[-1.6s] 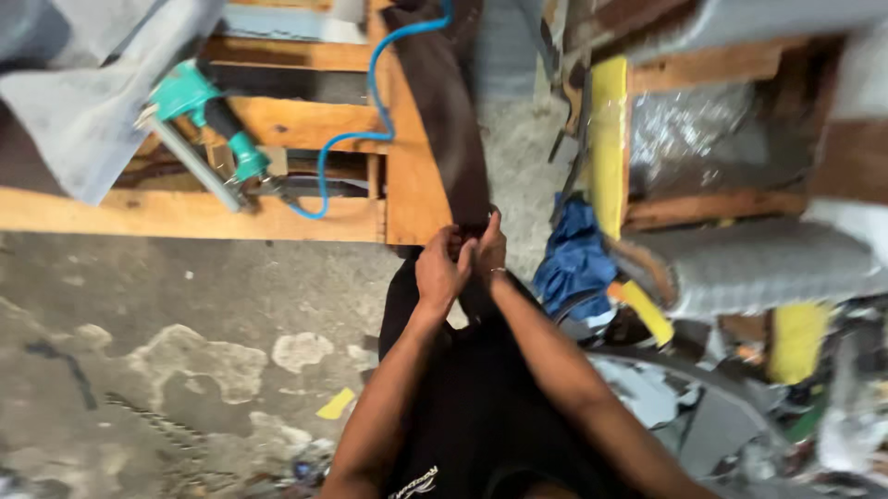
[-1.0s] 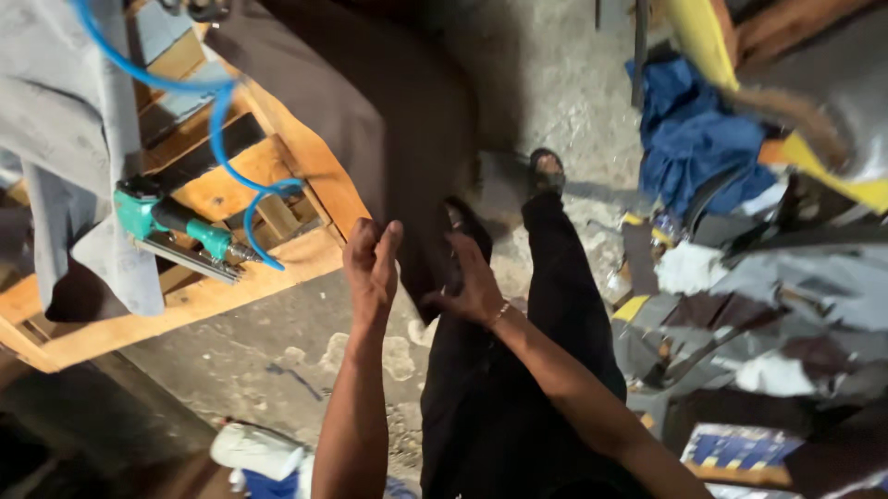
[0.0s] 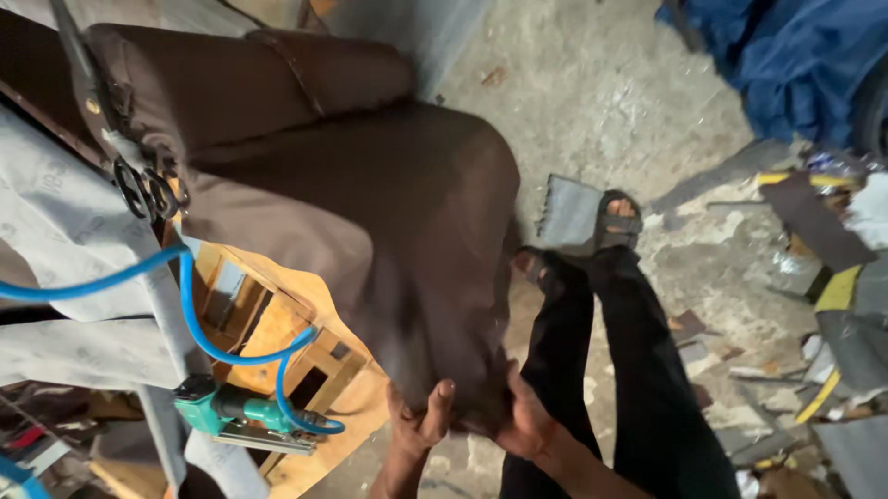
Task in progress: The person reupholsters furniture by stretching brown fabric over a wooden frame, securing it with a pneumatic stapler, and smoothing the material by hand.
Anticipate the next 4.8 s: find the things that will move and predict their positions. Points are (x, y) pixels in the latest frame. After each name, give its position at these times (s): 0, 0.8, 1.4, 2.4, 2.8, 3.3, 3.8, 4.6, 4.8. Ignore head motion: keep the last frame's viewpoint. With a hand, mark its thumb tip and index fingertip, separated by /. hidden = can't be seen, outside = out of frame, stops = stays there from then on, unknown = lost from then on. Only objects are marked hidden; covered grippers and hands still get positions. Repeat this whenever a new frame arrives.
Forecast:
brown upholstery fabric: (402, 243) (380, 230) (386, 236) (394, 247) (403, 238) (378, 260) (395, 248) (446, 277) (432, 258)
left hand: (441, 384)/(439, 384) (437, 322)/(410, 281) (424, 355)/(398, 327) (424, 339)/(410, 330) (458, 345)/(443, 326) (444, 395)/(447, 383) (404, 363)/(381, 391) (239, 411)/(256, 405) (251, 387)/(268, 394)
right hand: (514, 360)/(454, 359) (516, 389)/(497, 375) (521, 405)/(502, 394) (475, 411)/(458, 402) (466, 408)/(438, 399) (480, 443)/(460, 427) (453, 382)/(455, 354) (468, 363)/(484, 328) (458, 349)/(475, 323)

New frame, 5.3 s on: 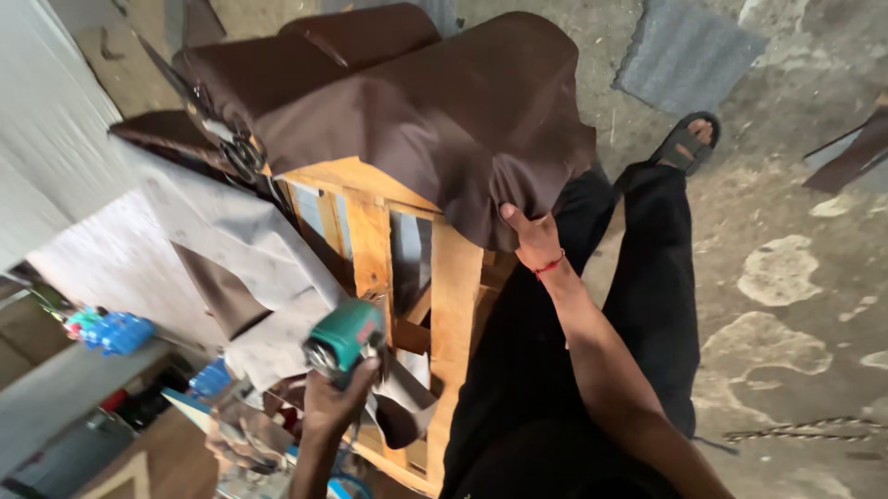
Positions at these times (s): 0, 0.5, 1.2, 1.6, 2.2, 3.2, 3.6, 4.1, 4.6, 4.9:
brown upholstery fabric: (451, 118) (472, 110) (458, 120) (465, 114) (462, 112) (452, 130) (320, 134) (340, 116) (350, 81) (409, 86)
teal pneumatic stapler: (347, 340) (425, 202) (413, 283) (407, 247) (405, 229) (387, 328) (377, 321) (364, 319) (318, 225) (351, 149)
left hand: (370, 361)/(359, 343) (452, 232)/(434, 228) (441, 306)/(429, 294) (436, 272)/(421, 252) (437, 253)/(421, 234) (401, 325)/(381, 324) (416, 327)/(364, 326) (401, 319)/(352, 318) (330, 263)/(333, 244) (359, 173)/(345, 154)
right hand: (506, 207)/(512, 177) (505, 208)/(512, 176) (504, 211)/(511, 176) (508, 211)/(513, 175) (504, 210)/(508, 177) (554, 223)/(572, 230) (390, 165)/(349, 105) (395, 147)/(379, 137) (396, 172)/(368, 135) (427, 205)/(420, 194)

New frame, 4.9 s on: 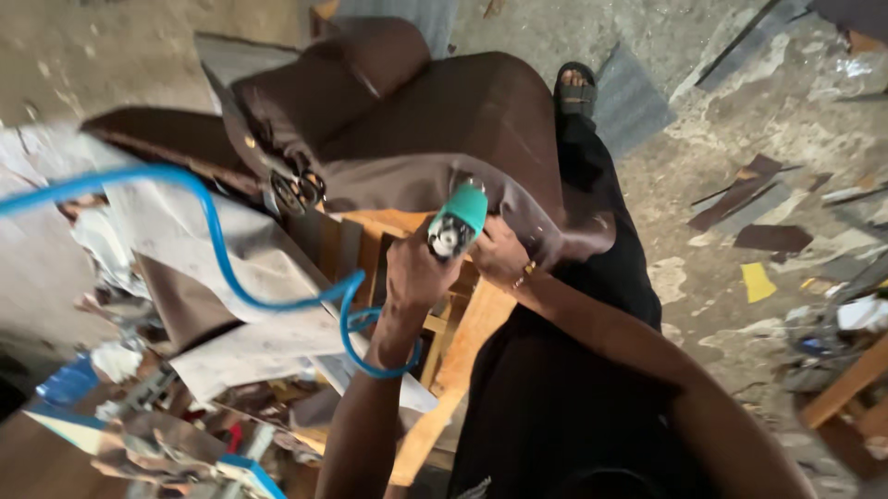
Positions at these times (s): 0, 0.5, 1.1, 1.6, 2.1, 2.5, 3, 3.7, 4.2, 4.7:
brown upholstery fabric: (465, 146) (466, 143) (496, 154) (503, 173) (509, 168) (499, 180) (475, 155) (399, 174) (444, 183) (416, 180)
teal pneumatic stapler: (458, 222) (460, 225) (426, 214) (432, 247) (446, 238) (462, 257) (398, 293) (410, 310) stops
left hand: (464, 242)/(448, 223) (458, 245)/(446, 231) (450, 228)/(433, 228) (461, 258)/(439, 252) (468, 253)/(441, 250) (486, 268)/(461, 266) (431, 298)/(389, 286) (485, 353)/(468, 349) (508, 223)/(502, 227) (492, 232)/(486, 234)
right hand: (473, 250)/(467, 240) (478, 272)/(470, 256) (471, 264)/(462, 233) (496, 256)/(491, 222) (504, 264)/(487, 238) (513, 276)/(492, 254) (490, 284)/(485, 256) (490, 231)/(448, 251) (522, 176)/(501, 193) (502, 201)/(490, 203)

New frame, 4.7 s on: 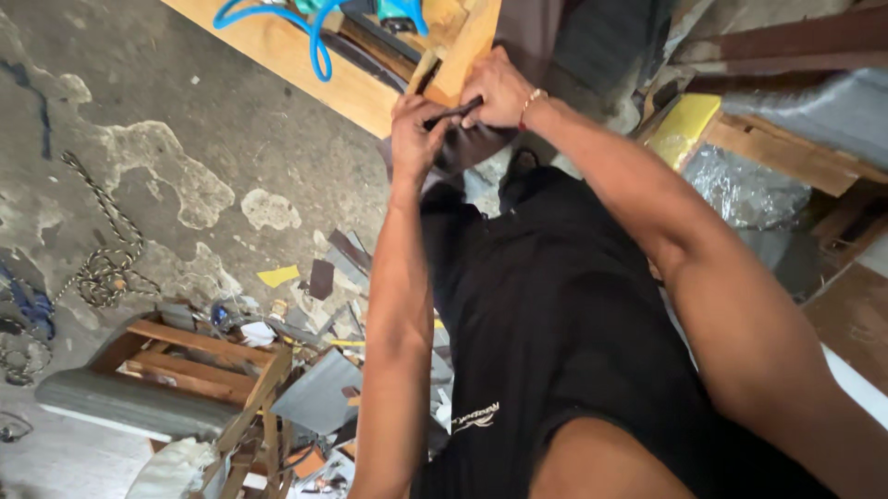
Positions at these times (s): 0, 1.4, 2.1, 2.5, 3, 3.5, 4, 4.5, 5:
brown upholstery fabric: (520, 49) (462, 128) (477, 116) (479, 122) (466, 125) (465, 120) (480, 114) (486, 114) (476, 121)
teal pneumatic stapler: (388, 11) (489, 166) (446, 167) (450, 184) (493, 187) (496, 160) (550, 187) (573, 163) (567, 107)
left hand: (454, 122)/(454, 116) (495, 177)/(481, 169) (463, 171)/(452, 179) (473, 180)/(455, 196) (507, 190)/(490, 186) (516, 171)/(479, 163) (572, 186)/(551, 194) (590, 159)/(571, 170) (584, 98)/(560, 109)
right hand: (467, 128)/(466, 115) (469, 125)/(478, 103) (463, 112)/(470, 97) (464, 114)/(472, 99) (462, 109)/(470, 94) (466, 106)/(471, 90) (472, 106)/(468, 84) (507, 97)/(498, 77) (488, 72)/(482, 74)

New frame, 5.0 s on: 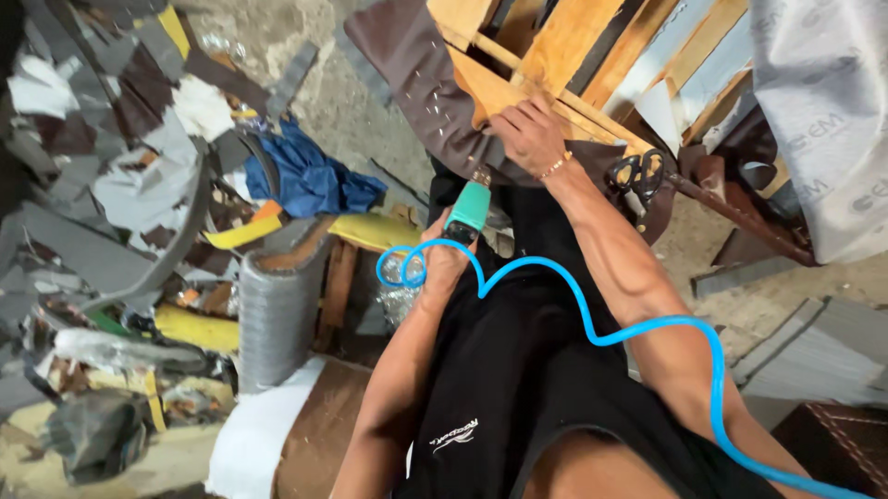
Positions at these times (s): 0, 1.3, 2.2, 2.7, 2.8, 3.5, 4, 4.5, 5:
brown upholstery fabric: (451, 118) (448, 129) (477, 146) (485, 143) (486, 144) (491, 142) (492, 146) (487, 146) (458, 125)
teal pneumatic stapler: (468, 212) (514, 216) (541, 224) (549, 218) (554, 220) (574, 222) (589, 215) (522, 212) (539, 190)
left hand: (475, 224)/(466, 206) (523, 228)/(509, 207) (544, 240)/(532, 212) (555, 237)/(539, 208) (556, 250)/(540, 211) (573, 241)/(559, 210) (577, 236)/(564, 207) (528, 231)/(510, 198) (535, 217)/(522, 189)
right hand: (497, 126)/(495, 122) (481, 132)/(494, 120) (554, 147)/(562, 138) (555, 142)/(563, 133) (555, 142)/(563, 131) (602, 147)/(610, 142) (605, 142)/(608, 139) (552, 149)/(556, 130) (542, 136)/(546, 131)

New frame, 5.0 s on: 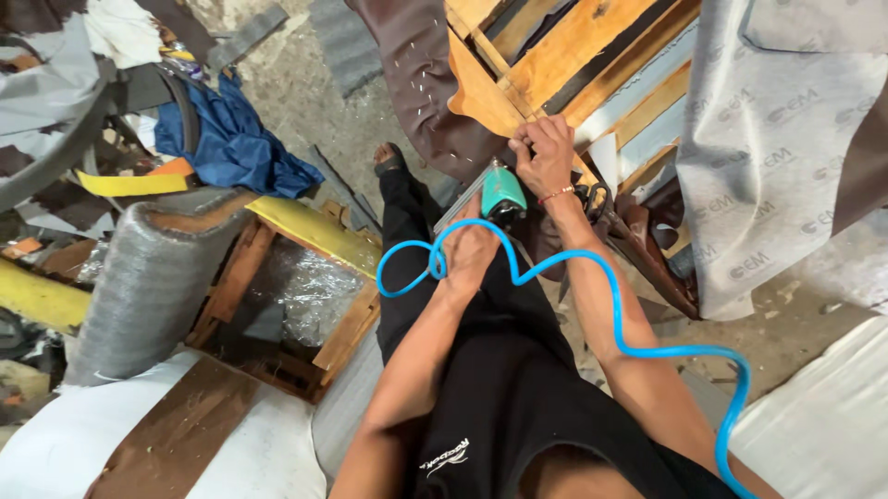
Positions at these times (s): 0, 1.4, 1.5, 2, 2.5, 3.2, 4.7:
brown upholstery fabric: (437, 111) (424, 67) (423, 72) (418, 78) (415, 84) (412, 78) (402, 47)
teal pneumatic stapler: (499, 194) (367, 120) (387, 127) (408, 141) (408, 158) (424, 133) outside
left hand: (490, 219)/(484, 189) (388, 170)/(385, 131) (398, 172)/(394, 138) (408, 197)/(394, 157) (409, 206)/(401, 171) (416, 178)/(405, 148) (551, 92)/(582, 70)
right hand: (513, 144)/(519, 140) (448, 103)/(454, 90) (444, 103)/(450, 93) (446, 94)/(452, 92) (445, 95)/(454, 91) (454, 89)/(466, 83) (582, 111)/(587, 95)

